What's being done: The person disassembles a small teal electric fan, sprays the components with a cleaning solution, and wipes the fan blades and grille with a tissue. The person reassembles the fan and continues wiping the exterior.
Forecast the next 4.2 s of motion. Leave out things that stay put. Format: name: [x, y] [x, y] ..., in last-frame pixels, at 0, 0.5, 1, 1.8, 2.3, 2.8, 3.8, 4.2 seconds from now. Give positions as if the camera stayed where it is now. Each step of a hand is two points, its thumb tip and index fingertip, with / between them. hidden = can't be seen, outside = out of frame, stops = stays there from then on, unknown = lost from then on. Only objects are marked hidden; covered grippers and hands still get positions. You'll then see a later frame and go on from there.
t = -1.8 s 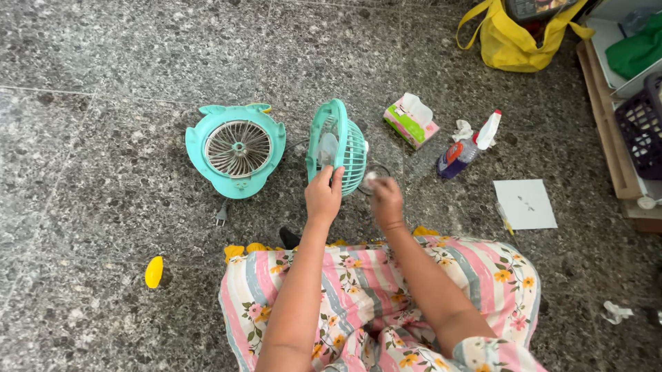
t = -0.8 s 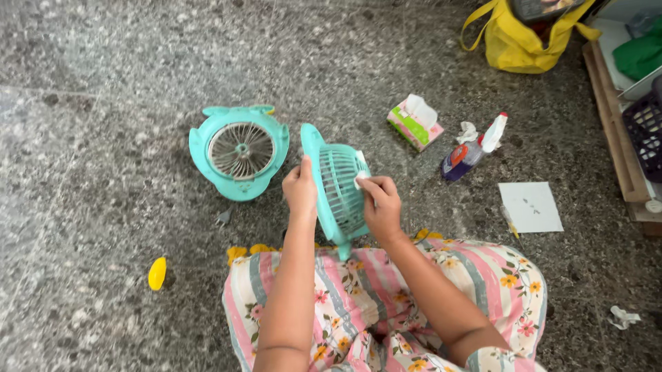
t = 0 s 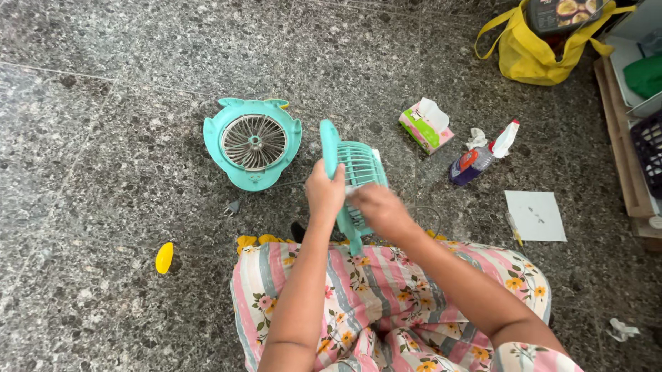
crumpled white tissue: [352, 192] [364, 198] [378, 194] [365, 215] [377, 200] [388, 189] [391, 213] [369, 207]
left hand: [340, 165]/[332, 164] [340, 165]/[333, 166] [337, 163]/[332, 164] [325, 163]/[321, 165] [317, 164]/[315, 167] [326, 163]/[322, 165] [326, 169]/[318, 171] [324, 168]/[315, 171]
right hand: [371, 205]/[356, 195] [375, 215]/[364, 205] [382, 213]/[370, 204] [375, 226]/[367, 219] [379, 210]/[371, 203] [393, 203]/[381, 195] [391, 211]/[385, 205] [378, 222]/[366, 210]

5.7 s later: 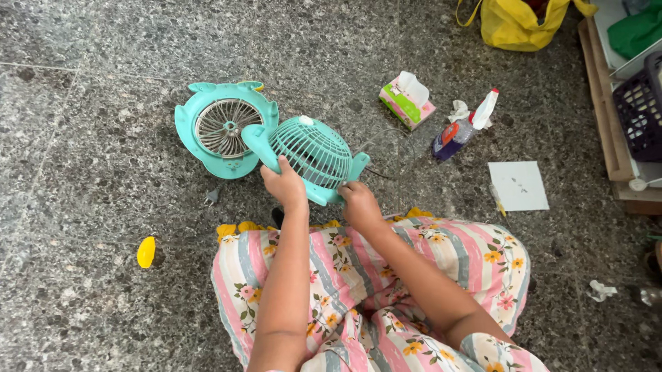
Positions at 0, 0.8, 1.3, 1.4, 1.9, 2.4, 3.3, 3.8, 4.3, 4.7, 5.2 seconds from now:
crumpled white tissue: [342, 187] [352, 200] [342, 203] [341, 208] [348, 167] [352, 166] [353, 200] [352, 196] [344, 195] [342, 191] [343, 187]
right hand: [349, 201]/[339, 191] [350, 196]/[347, 192] [351, 204]/[343, 201] [352, 210]/[343, 207] [351, 173]/[350, 165] [355, 173]/[353, 165] [357, 193]/[352, 191] [350, 190]/[349, 187] [348, 189]/[347, 186] [348, 187]/[347, 183] [347, 181]/[348, 181]

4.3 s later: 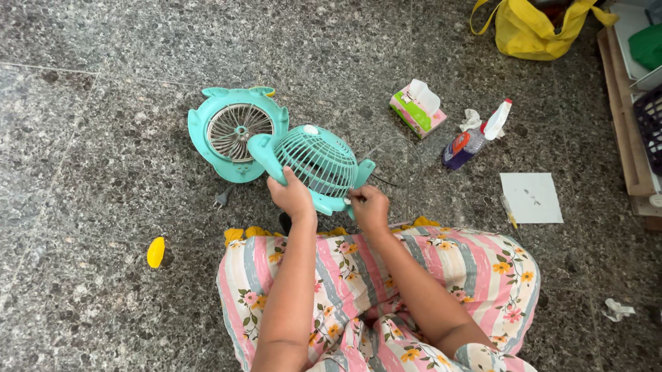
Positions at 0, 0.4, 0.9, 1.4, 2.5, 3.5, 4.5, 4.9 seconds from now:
crumpled white tissue: [350, 200] [347, 196] [349, 193] [365, 185] [359, 186] [360, 163] [366, 171] [357, 187]
right hand: [354, 195]/[353, 192] [354, 193]/[353, 189] [353, 187]/[354, 187] [373, 183]/[372, 175] [350, 197]/[355, 196] [359, 166]/[358, 162] [367, 174]/[367, 168] [355, 189]/[356, 185]

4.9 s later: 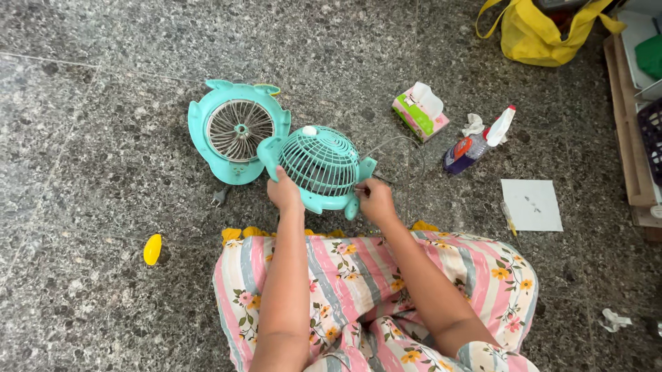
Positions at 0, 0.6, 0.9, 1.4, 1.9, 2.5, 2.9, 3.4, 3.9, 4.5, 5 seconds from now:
teal fan body with rear grille: [318, 168] [322, 170] [321, 170] [319, 170] [321, 172] [320, 174] [351, 185] [351, 181] [349, 181] [345, 179] [351, 181]
crumpled white tissue: [359, 190] [367, 184] [358, 192] [372, 189] [367, 200] [378, 198] [386, 176] [379, 173] [365, 177] [356, 176] [387, 190]
left hand: [278, 168]/[283, 172] [283, 170]/[286, 176] [283, 171]/[287, 177] [278, 173]/[284, 179] [280, 173]/[283, 180] [269, 165]/[285, 174] [298, 158]/[305, 172] [345, 169]/[331, 160] [344, 168]/[333, 163] [348, 165]/[332, 160] [345, 173]/[331, 165]
right hand: [357, 192]/[358, 187] [364, 186]/[366, 181] [360, 188]/[362, 186] [376, 186]/[377, 179] [369, 199]/[370, 193] [378, 196]/[377, 190] [386, 174]/[390, 165] [380, 173]/[384, 166] [365, 183]/[363, 178] [363, 183]/[361, 173] [388, 195]/[390, 188]

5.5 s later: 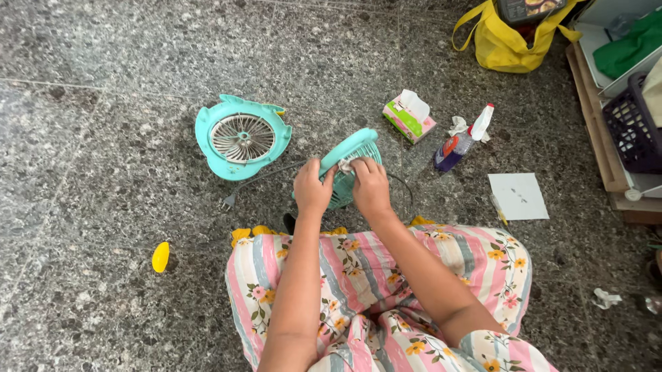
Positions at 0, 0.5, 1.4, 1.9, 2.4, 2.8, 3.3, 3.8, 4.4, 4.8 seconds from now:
teal fan body with rear grille: [345, 167] [346, 167] [350, 162] [349, 159] [348, 159] [351, 158] [347, 160] [347, 160] [351, 162] [364, 165]
crumpled white tissue: [346, 165] [369, 168] [358, 182] [339, 168] [351, 176] [339, 173] [387, 181] [370, 184] [395, 203] [393, 190]
left hand: [335, 167]/[321, 169] [337, 168]/[322, 164] [337, 166]/[322, 164] [331, 169]/[320, 162] [336, 164]/[321, 166] [333, 167]/[323, 163] [324, 163]/[319, 161] [360, 190]/[358, 184] [326, 175]/[311, 170] [357, 174]/[346, 171]
right hand: [358, 175]/[352, 164] [374, 175]/[372, 166] [369, 179]/[363, 173] [350, 174]/[343, 164] [360, 178]/[355, 171] [348, 184]/[341, 172] [390, 189]/[392, 177] [373, 192]/[373, 180] [391, 203]/[393, 197] [392, 191]/[392, 183]

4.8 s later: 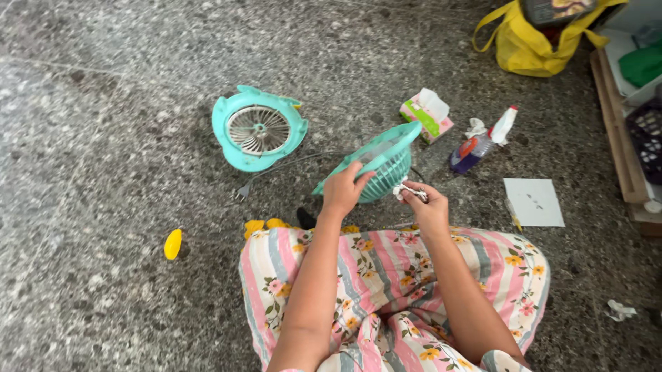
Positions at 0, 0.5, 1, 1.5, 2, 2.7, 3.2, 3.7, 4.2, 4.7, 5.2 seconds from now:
teal fan body with rear grille: [379, 163] [359, 161] [361, 163] [365, 162] [365, 167] [360, 161] [348, 159] [341, 160] [334, 166] [344, 161] [356, 158]
crumpled white tissue: [405, 191] [374, 180] [378, 183] [357, 169] [381, 185] [375, 184] [382, 180] [357, 179] [363, 175] [366, 174] [378, 164]
left hand: [371, 172]/[359, 168] [341, 156]/[330, 162] [346, 157]/[335, 165] [349, 159]/[338, 168] [352, 160]/[341, 169] [346, 157]/[338, 167] [329, 153]/[323, 162] [317, 150]/[313, 160] [299, 150]/[300, 160] [316, 153]/[313, 164] [332, 153]/[325, 168]
right hand: [405, 192]/[405, 183] [382, 186]/[378, 174] [382, 188]/[373, 173] [368, 186]/[354, 166] [392, 198]/[378, 178] [384, 206]/[371, 182] [392, 192]/[377, 177] [373, 192]/[360, 179] [362, 182]/[366, 173] [370, 181]/[369, 170] [377, 171]/[382, 172]

